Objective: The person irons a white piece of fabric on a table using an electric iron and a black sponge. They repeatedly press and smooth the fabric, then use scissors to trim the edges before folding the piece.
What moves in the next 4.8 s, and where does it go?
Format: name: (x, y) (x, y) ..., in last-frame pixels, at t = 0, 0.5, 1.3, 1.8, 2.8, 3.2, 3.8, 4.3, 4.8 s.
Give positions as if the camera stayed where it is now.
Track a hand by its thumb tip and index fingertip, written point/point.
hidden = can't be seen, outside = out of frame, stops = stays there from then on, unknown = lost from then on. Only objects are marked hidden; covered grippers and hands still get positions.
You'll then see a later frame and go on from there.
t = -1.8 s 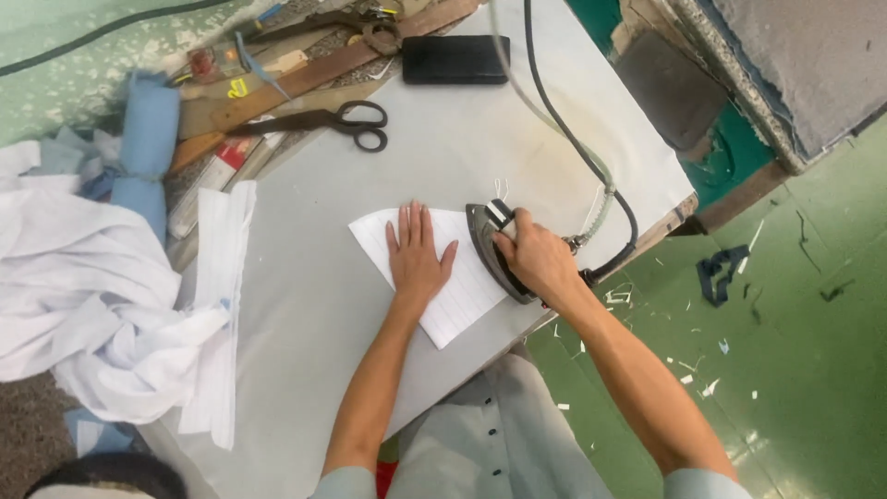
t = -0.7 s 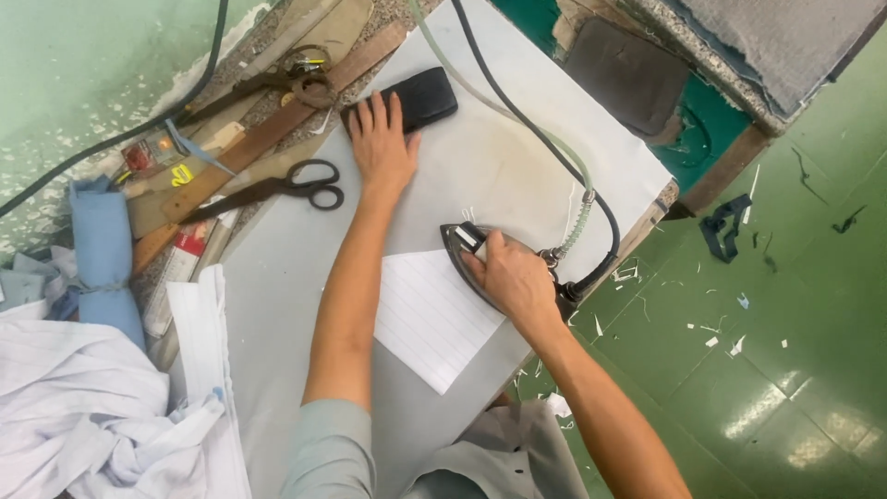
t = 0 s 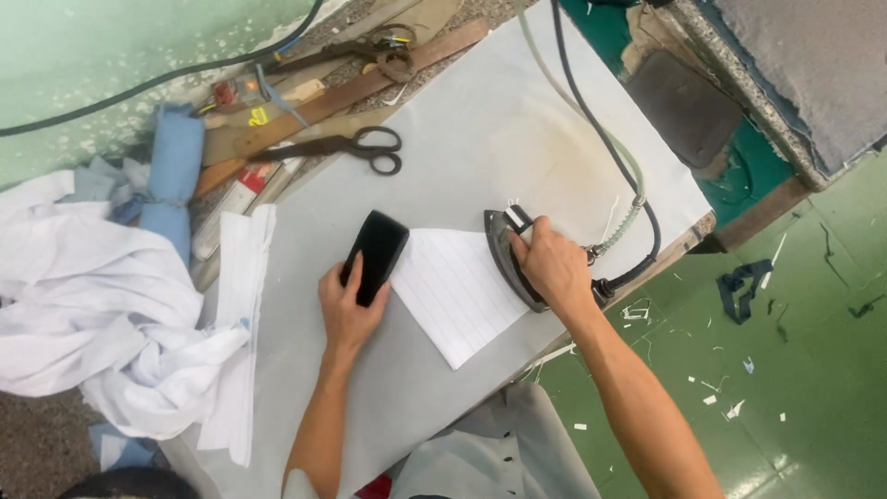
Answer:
steam iron: (527, 259) (528, 257) (548, 153) (552, 154) (447, 312) (458, 343) (467, 347) (484, 337) (581, 210)
black rectangular sponge block: (371, 259) (374, 310) (464, 323) (365, 390) (331, 406) (325, 409) (334, 403) (416, 414) (520, 312)
left hand: (387, 286)/(362, 252) (401, 327)/(370, 303) (491, 326)/(461, 320) (394, 383)/(360, 387) (367, 406)/(341, 404) (366, 406)/(338, 406) (369, 372)/(319, 393) (445, 404)/(407, 389) (541, 320)/(533, 286)
right hand: (507, 240)/(535, 245) (506, 244)/(536, 241) (591, 181)/(570, 142) (536, 133)/(543, 124) (434, 320)/(436, 284) (463, 362)/(451, 336) (469, 371)/(450, 345) (481, 363)/(470, 342) (566, 210)/(579, 181)

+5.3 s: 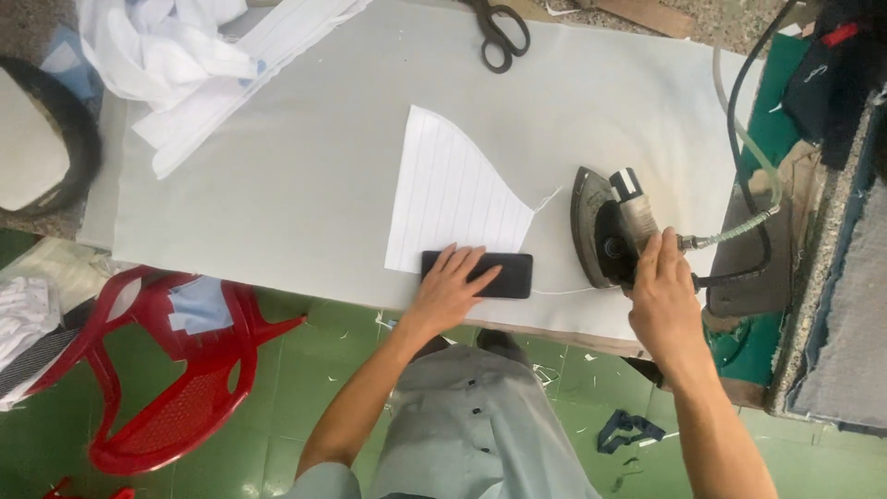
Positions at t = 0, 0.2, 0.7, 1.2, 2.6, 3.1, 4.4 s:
steam iron: (615, 233) (617, 234) (503, 219) (400, 199) (390, 71) (485, 159) (602, 165)
black rectangular sponge block: (477, 274) (402, 265) (309, 275) (386, 277) (387, 213) (391, 157) (288, 156)
left hand: (484, 297)/(501, 268) (418, 286)/(415, 251) (331, 293)/(299, 268) (402, 288)/(384, 263) (407, 224)/(387, 193) (408, 172)/(398, 140) (309, 163)/(289, 137)
right hand: (632, 297)/(653, 240) (623, 229)/(655, 200) (490, 221)/(520, 190) (372, 215)/(394, 192) (351, 66)/(381, 56) (455, 142)/(492, 145) (614, 214)/(630, 167)

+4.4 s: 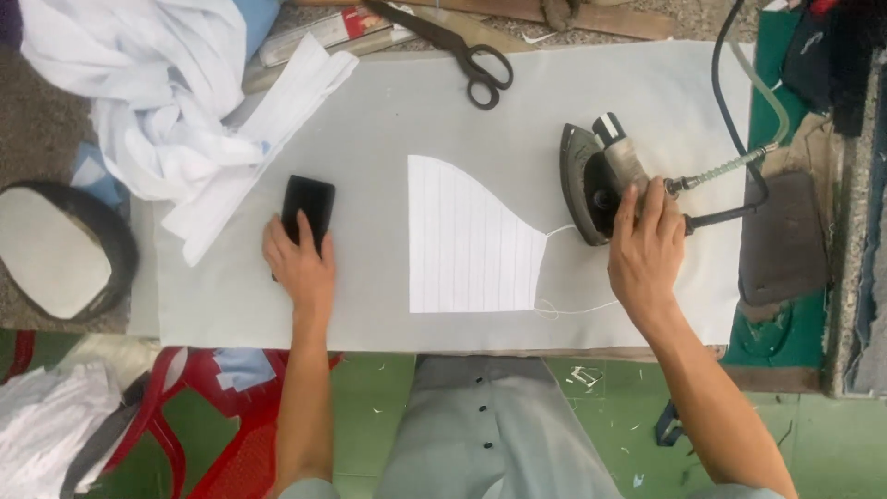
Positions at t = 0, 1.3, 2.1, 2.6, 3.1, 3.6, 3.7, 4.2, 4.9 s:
steam iron: (606, 186) (483, 233) (430, 267) (544, 284) (518, 270) (409, 247) (406, 254) (407, 287) (414, 217)
black rectangular sponge block: (304, 226) (290, 232) (290, 232) (290, 232) (290, 232) (304, 227) (307, 229) (307, 234) (391, 307)
left hand: (324, 230)/(303, 212) (503, 315)/(479, 304) (525, 347)/(509, 334) (425, 331)/(406, 319) (428, 313)/(398, 286) (343, 245)/(299, 210) (346, 249)/(304, 212) (347, 258)/(307, 216) (400, 334)/(409, 301)
right hand: (627, 230)/(633, 187) (466, 242)/(482, 206) (432, 286)/(424, 275) (553, 310)/(540, 304) (514, 278)/(526, 238) (384, 219)/(417, 223) (386, 225)/(417, 234) (397, 260)/(422, 275) (387, 198)/(417, 196)

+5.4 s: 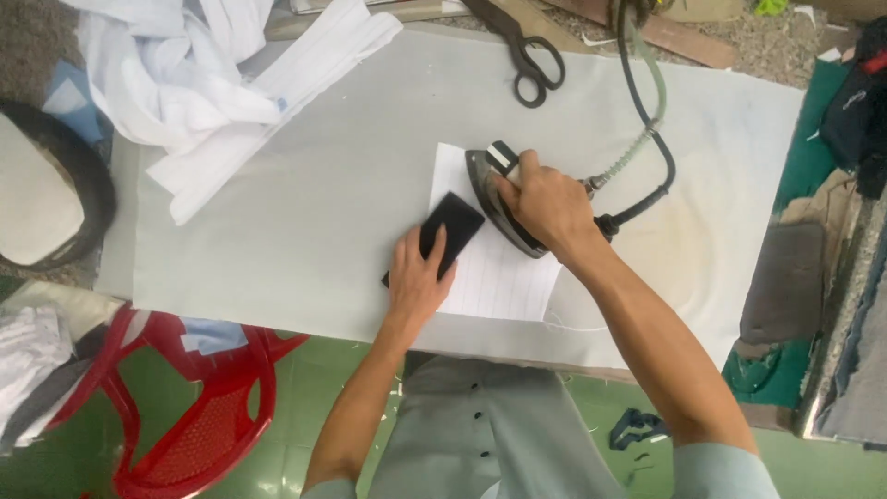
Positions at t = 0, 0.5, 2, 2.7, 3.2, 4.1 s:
steam iron: (520, 200) (664, 191) (460, 310) (548, 337) (554, 282) (578, 289)
black rectangular sponge block: (435, 240) (443, 168) (339, 293) (407, 303) (450, 286) (465, 247)
left hand: (453, 259)/(444, 228) (468, 182)/(447, 152) (363, 303)/(328, 282) (416, 328)/(434, 291) (463, 313)/(476, 279) (488, 265)/(482, 228)
right hand: (496, 184)/(526, 180) (668, 152)/(700, 157) (424, 330)/(448, 304) (514, 359)/(532, 338) (538, 256)/(564, 260) (581, 272)/(601, 280)

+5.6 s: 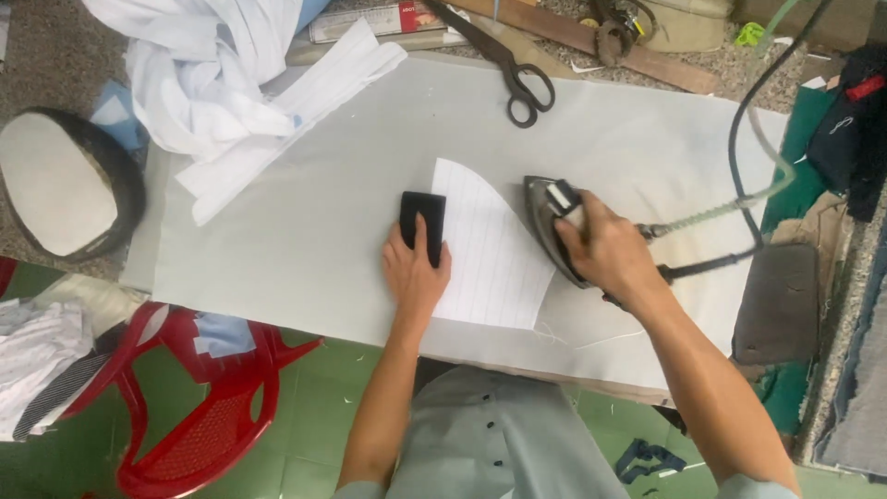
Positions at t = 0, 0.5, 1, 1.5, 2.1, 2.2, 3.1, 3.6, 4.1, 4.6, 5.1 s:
steam iron: (572, 233) (495, 190) (512, 234) (637, 282) (705, 242) (703, 240) (694, 251) stops
black rectangular sponge block: (420, 240) (421, 227) (417, 226) (514, 291) (580, 166) stops
large black scissors: (504, 62) (504, 62) (504, 62) (504, 62) (504, 62) (504, 62) (497, 92) (578, 344) (582, 339) (551, 385) (479, 398)
left hand: (444, 245)/(421, 218) (440, 231)/(418, 201) (440, 236)/(418, 207) (526, 321)/(542, 297) (551, 202)/(550, 161) (492, 212)/(477, 174) (411, 232)/(405, 205) (426, 232)/(408, 206) (431, 232)/(408, 206) (435, 243)/(411, 209) (457, 282)/(458, 243)
right hand: (557, 228)/(582, 196) (470, 175)/(499, 171) (484, 212)/(517, 214) (639, 257)/(664, 268) (688, 274)/(730, 240) (703, 287)/(717, 252) (500, 136)/(510, 98) (562, 393)/(572, 393) (571, 384)/(580, 377) (516, 416)/(511, 427) (462, 426)/(439, 418)

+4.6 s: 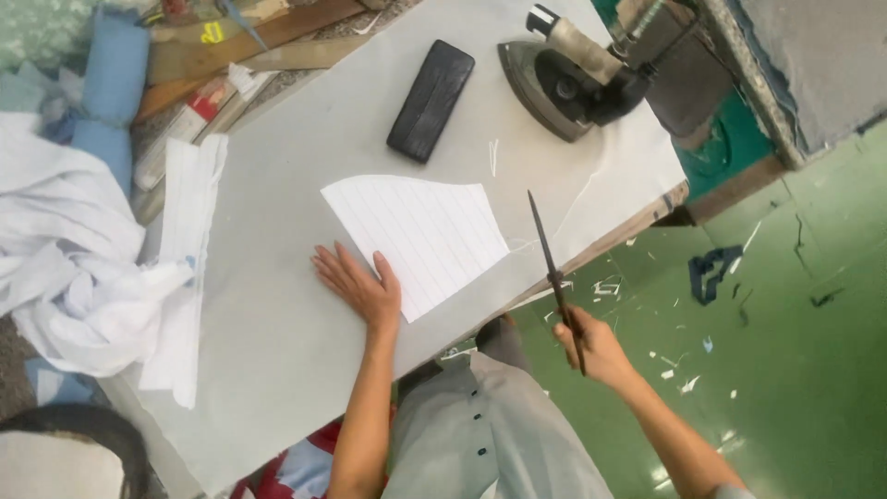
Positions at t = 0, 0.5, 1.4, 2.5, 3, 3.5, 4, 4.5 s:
white striped fabric piece: (416, 238) (416, 238) (416, 238) (416, 238) (430, 238) (337, 319) (230, 290) (351, 286)
large black scissors: (556, 279) (512, 339) (510, 322) (359, 167) (303, 140) (341, 152) (314, 167) (314, 167)
left hand: (377, 254)/(335, 245) (422, 268)/(393, 238) (423, 267)/(397, 235) (390, 260)/(365, 251) (421, 297)/(416, 315) (289, 332)/(279, 333) (150, 365)/(143, 368) (329, 371)/(335, 352)
right hand: (553, 326)/(558, 337) (518, 370)/(500, 381) (501, 349)/(493, 364) (378, 209)/(381, 173) (348, 160)/(325, 143) (379, 180)/(362, 160) (303, 214)/(293, 221) (443, 264)/(434, 269)

